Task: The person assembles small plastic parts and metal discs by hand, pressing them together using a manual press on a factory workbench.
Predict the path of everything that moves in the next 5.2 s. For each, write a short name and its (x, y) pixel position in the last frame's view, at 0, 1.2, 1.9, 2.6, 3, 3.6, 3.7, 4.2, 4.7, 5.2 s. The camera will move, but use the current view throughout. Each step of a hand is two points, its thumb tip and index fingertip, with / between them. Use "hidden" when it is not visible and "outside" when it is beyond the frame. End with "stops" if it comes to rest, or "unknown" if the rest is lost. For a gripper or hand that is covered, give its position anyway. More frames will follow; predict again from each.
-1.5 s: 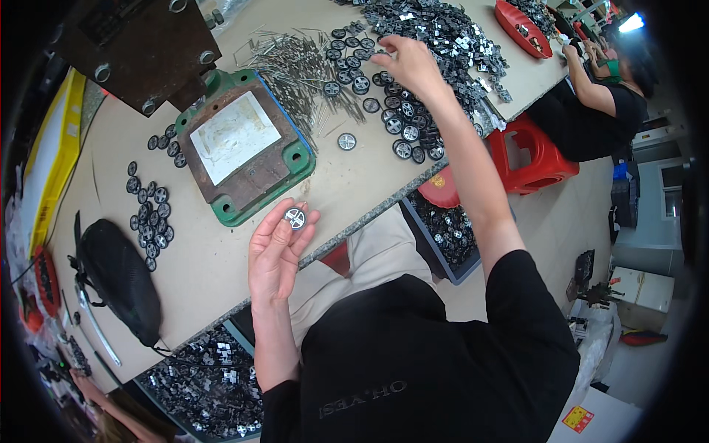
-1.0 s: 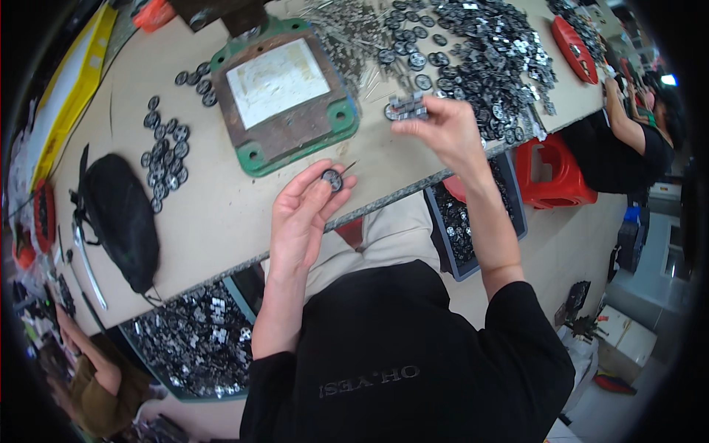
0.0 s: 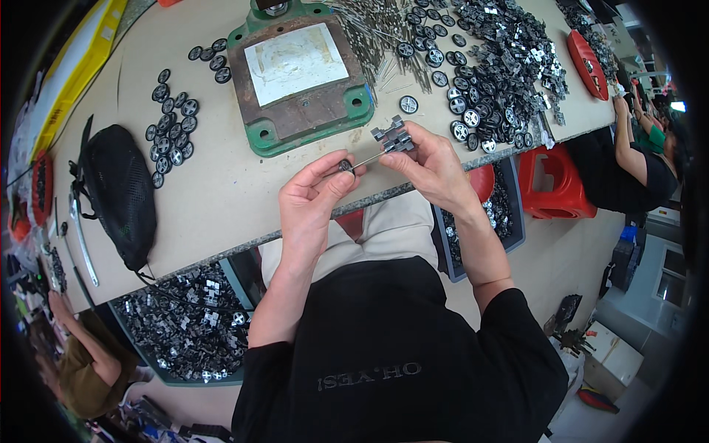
grey plastic chassis piece: (393, 136) (395, 136) (396, 140) (405, 141) (404, 142) (392, 154) (394, 149) (387, 143) (389, 146) (361, 153)
left hand: (345, 175)/(343, 152) (350, 181)/(344, 158) (348, 179)/(344, 157) (351, 180)/(353, 159) (356, 183)/(351, 159) (357, 181)/(353, 157) (359, 181)/(354, 157) (358, 177)/(351, 154) (360, 178)/(353, 154) (338, 167)/(345, 144)
right hand: (384, 156)/(386, 147) (388, 154)/(381, 149) (386, 158)/(385, 151) (393, 161)/(390, 149) (393, 164)/(389, 154) (386, 169)/(393, 161) (384, 168)/(390, 161) (392, 161)/(388, 152) (391, 168)/(387, 156) (409, 131)/(405, 122)

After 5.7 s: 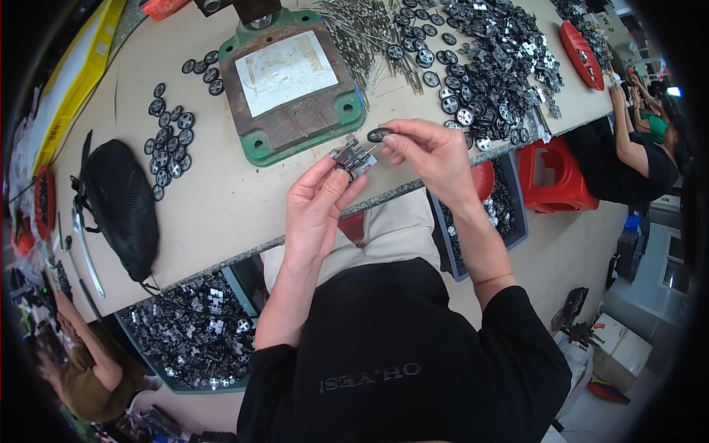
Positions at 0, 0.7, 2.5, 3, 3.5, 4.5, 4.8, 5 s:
black and silver toy wheel: (345, 174) (343, 176) (286, 65) (284, 65) (179, 242) hidden hidden hidden
grey plastic chassis piece: (354, 157) (356, 162) (274, 56) (273, 58) (168, 236) hidden hidden hidden
black and silver toy wheel: (379, 135) (382, 153) (280, 44) (279, 50) (157, 235) hidden hidden hidden
black and silver toy wheel: hidden hidden hidden hidden hidden (217, 87) (214, 111) (264, 153)
thin metal axle: hidden hidden hidden hidden hidden (387, 81) (366, 110) (340, 137)
left hand: (339, 172)/(345, 152) (341, 177)/(345, 156) (279, 62)/(268, 51) (277, 60)/(262, 50) (166, 248)/(153, 229) (217, 90)/(212, 76) (217, 118)/(213, 102) (246, 156)/(266, 129)
right hand: (388, 142)/(381, 127) (395, 163)/(388, 141) unknown

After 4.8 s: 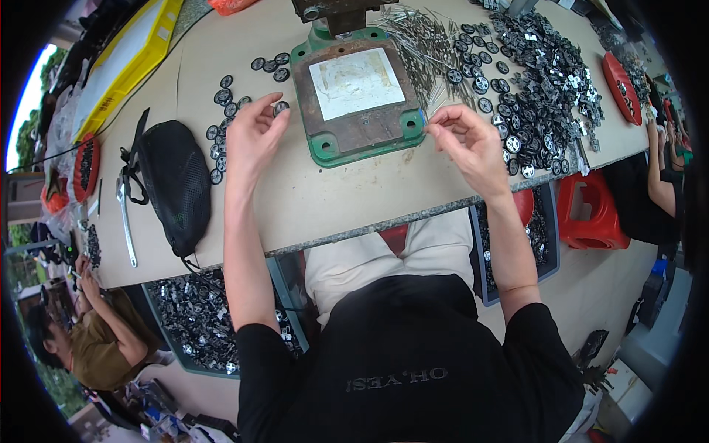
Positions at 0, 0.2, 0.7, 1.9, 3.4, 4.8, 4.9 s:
black and silver toy wheel: (280, 109) (330, 154) (378, 175) (382, 178) (376, 183) (403, 191) (415, 196)
thin metal axle: (427, 127) (404, 149) (389, 164) hidden hidden (423, 185) hidden
grey plastic chassis piece: hidden hidden hidden hidden hidden (446, 169) (429, 189)
left hand: (283, 116)/(280, 100) (315, 154)/(334, 133) (362, 177)/(381, 156) (368, 178)/(381, 156) (362, 182)/(373, 159) (407, 198)/(407, 174) (413, 203)/(414, 179)
right hand: (433, 130)/(431, 122) (407, 153)/(404, 140) (400, 165)/(393, 150) (497, 110)/(503, 100) (563, 113)/(557, 111) (447, 187)/(443, 171) (438, 196)/(434, 179)

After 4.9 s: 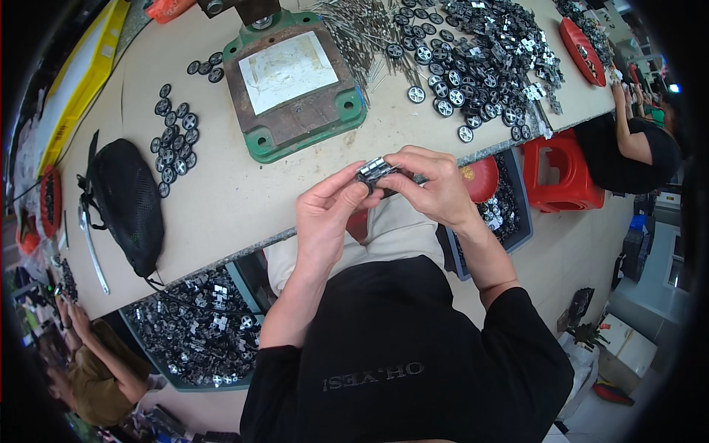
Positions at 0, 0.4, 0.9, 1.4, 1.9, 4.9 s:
grey plastic chassis piece: (377, 171) (365, 171) (370, 170) (369, 169) (370, 169) (227, 96)
black and silver toy wheel: (465, 134) (465, 134) (463, 130) (424, 134) (393, 155) hidden
left hand: (360, 188)/(360, 163) (343, 182)/(350, 161) (347, 179)/(356, 158) (350, 180)/(358, 160) (354, 182)/(358, 161) (231, 105)/(220, 88)
right hand: (387, 177)/(381, 160) (415, 161)/(415, 143) (448, 139)/(458, 131) (422, 143)/(423, 130) (402, 167)/(396, 152) unknown

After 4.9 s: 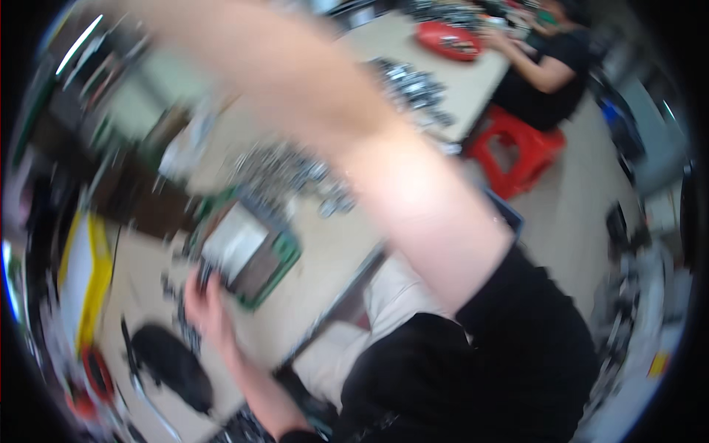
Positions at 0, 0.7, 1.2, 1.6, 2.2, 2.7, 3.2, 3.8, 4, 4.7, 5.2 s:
black and silver toy wheel: hidden hidden hidden hidden hidden hidden hidden hidden (192, 296) (226, 305) (271, 310)
left hand: (213, 279)/(200, 270) (191, 340)/(179, 338) (201, 311)/(192, 302) (248, 393)/(246, 391) (323, 397)/(319, 395) (299, 396)/(293, 390) (311, 390)/(300, 376) (223, 315)/(215, 310) (195, 296)/(182, 288) (219, 309)/(216, 292) (263, 319)/(260, 296)

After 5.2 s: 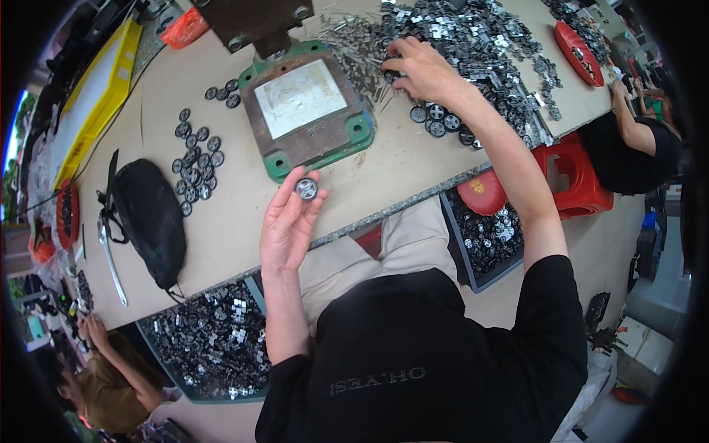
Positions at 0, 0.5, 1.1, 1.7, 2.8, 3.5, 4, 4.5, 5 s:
black and silver toy wheel: (307, 188) (320, 192) (335, 184) (343, 185) (348, 182) (350, 186) (348, 189) (350, 193) (365, 204)
thin metal axle: hidden (387, 105) (369, 109) (348, 171) (361, 169) (367, 174) (366, 179) (369, 185) (380, 191)
grey plastic chassis piece: hidden hidden hidden hidden (398, 110) (385, 154) (386, 156) (386, 162) (394, 167)
left hand: (293, 196)/(300, 168) (306, 197)/(314, 170) (319, 190)/(330, 163) (330, 189)/(341, 164) (338, 185)/(345, 165) (348, 189)/(348, 168) (350, 195)/(345, 174) (350, 199)/(352, 180) (352, 203)/(362, 186)
right hand: (399, 79)/(389, 63) (399, 103)/(394, 94) (377, 104)/(376, 99) (358, 169)/(353, 162) (400, 127)/(395, 103) (406, 150)/(392, 175) (401, 159)/(395, 180) (403, 166)/(404, 171) (399, 177)/(398, 173)

